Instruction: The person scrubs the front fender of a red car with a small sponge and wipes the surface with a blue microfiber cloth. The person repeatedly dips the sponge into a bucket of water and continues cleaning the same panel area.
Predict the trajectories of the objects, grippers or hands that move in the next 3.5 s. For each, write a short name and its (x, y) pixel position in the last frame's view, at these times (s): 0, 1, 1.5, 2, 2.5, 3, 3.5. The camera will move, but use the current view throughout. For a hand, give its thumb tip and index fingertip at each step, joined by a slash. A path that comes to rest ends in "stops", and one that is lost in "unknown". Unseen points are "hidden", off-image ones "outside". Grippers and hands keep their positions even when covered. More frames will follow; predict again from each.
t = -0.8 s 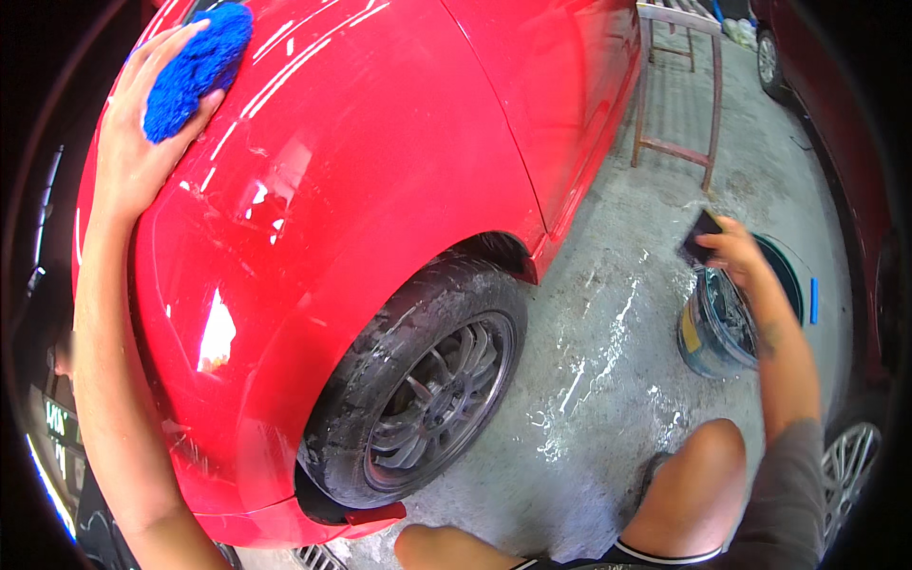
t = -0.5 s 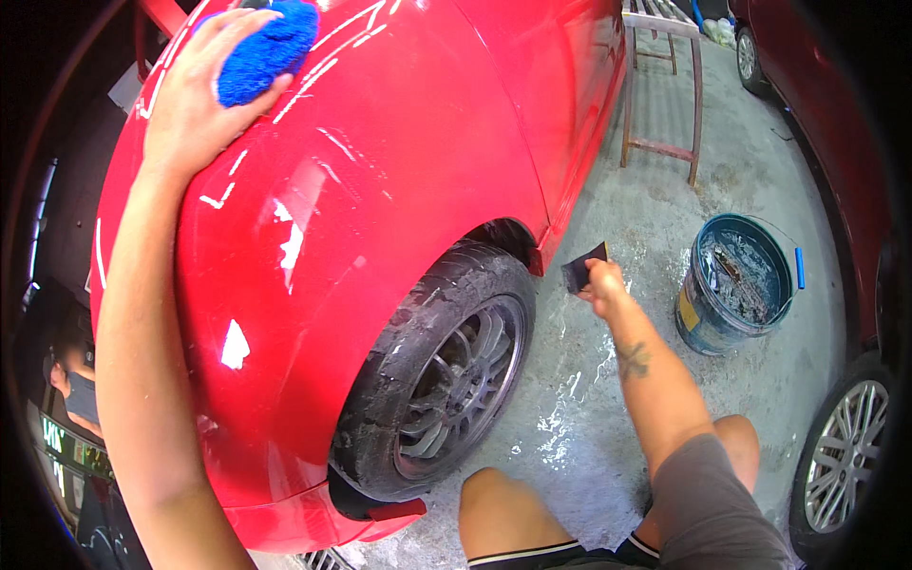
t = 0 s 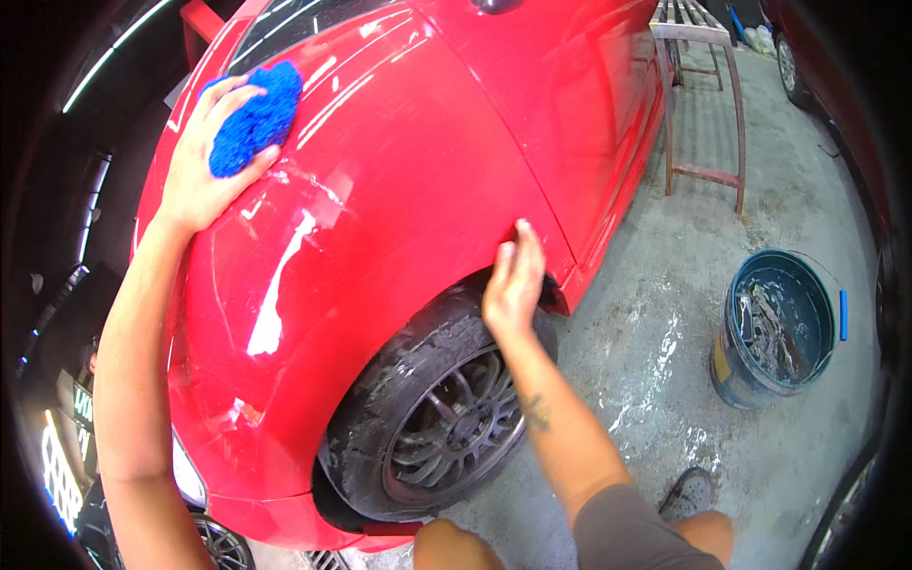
blue microfiber cloth: (255, 118) (259, 116) (251, 121) (247, 119) (267, 108) (272, 105) (262, 114)
small black sponge pad: (558, 311) (374, 331) (363, 318) hidden hidden hidden hidden
left hand: (269, 150)/(258, 92) (272, 143)/(256, 90) (269, 145)/(253, 91) (265, 147)/(247, 92) (276, 138)/(261, 82) (284, 135)/(265, 80) (284, 137)/(264, 81)
right hand: (507, 242)/(529, 220) (363, 347)/(387, 287) (358, 350)/(372, 283) (395, 310)/(411, 253) (473, 255)/(493, 214) (494, 236)/(520, 206) (466, 253)/(498, 217)

